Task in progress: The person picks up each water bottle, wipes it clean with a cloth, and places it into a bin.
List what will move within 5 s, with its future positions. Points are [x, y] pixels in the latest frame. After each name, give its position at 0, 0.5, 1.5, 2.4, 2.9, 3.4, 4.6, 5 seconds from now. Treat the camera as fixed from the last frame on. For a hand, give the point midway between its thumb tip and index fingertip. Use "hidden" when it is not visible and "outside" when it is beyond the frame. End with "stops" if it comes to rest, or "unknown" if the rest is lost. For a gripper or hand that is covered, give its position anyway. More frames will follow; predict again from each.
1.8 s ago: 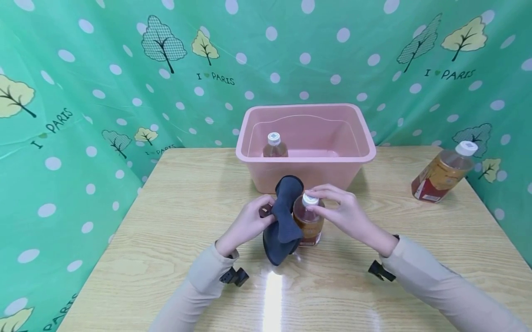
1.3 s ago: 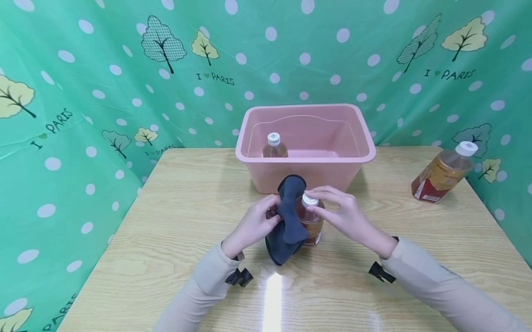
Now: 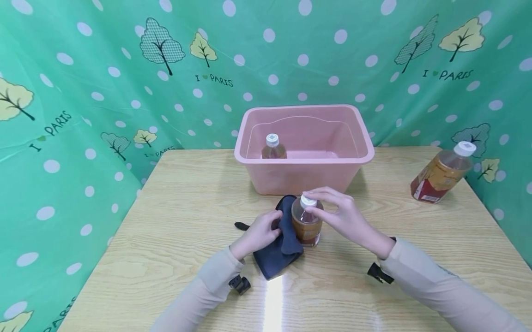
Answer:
dark gray cloth: [280, 240] [280, 243] [285, 227] [283, 235] [280, 240] [280, 241] [284, 233] [282, 236]
left hand: [277, 230] [278, 232] [278, 217] [278, 224] [277, 229] [278, 229] [278, 223] [278, 225]

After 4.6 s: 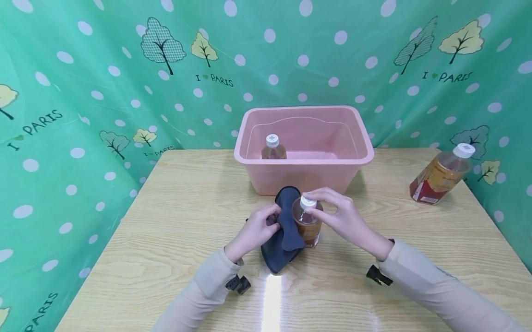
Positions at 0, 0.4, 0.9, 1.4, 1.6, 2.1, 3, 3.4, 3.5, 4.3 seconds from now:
dark gray cloth: [283, 233] [281, 236] [280, 240] [278, 242] [277, 241] [274, 240] [273, 240] [273, 240] [273, 240] [281, 228]
left hand: [277, 223] [277, 225] [276, 229] [276, 230] [273, 230] [267, 230] [266, 230] [267, 230] [267, 230] [271, 219]

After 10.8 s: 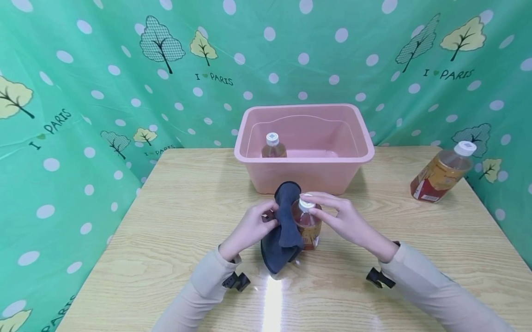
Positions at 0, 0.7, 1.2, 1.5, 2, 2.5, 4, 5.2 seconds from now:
dark gray cloth: [283, 231] [281, 235] [279, 240] [278, 242] [278, 243] [275, 242] [271, 239] [277, 228]
left hand: [276, 219] [275, 225] [276, 229] [275, 231] [275, 232] [273, 231] [263, 228] [267, 219]

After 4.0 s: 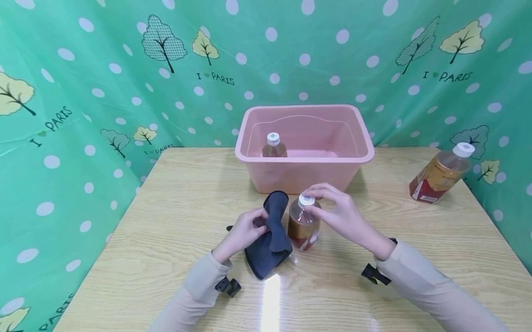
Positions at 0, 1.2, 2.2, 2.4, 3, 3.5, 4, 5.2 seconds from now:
dark gray cloth: [271, 238] [277, 227] [281, 230] [280, 233] [277, 242] [278, 237] [281, 227] [277, 241]
left hand: [264, 227] [267, 218] [274, 218] [274, 222] [275, 229] [274, 225] [273, 216] [273, 229]

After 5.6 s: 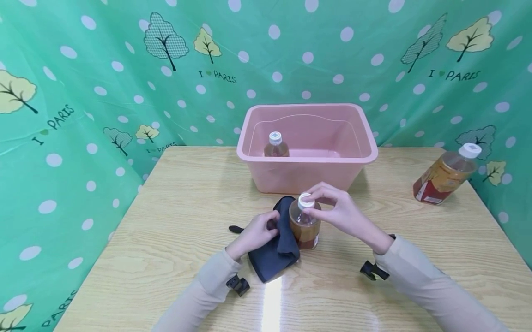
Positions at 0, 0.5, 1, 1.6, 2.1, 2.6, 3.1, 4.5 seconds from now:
dark gray cloth: [278, 242] [282, 231] [283, 227] [280, 235] [278, 240] [275, 240] stops
left hand: [275, 230] [275, 221] [275, 217] [276, 225] [275, 229] [273, 228] [268, 227] [265, 228]

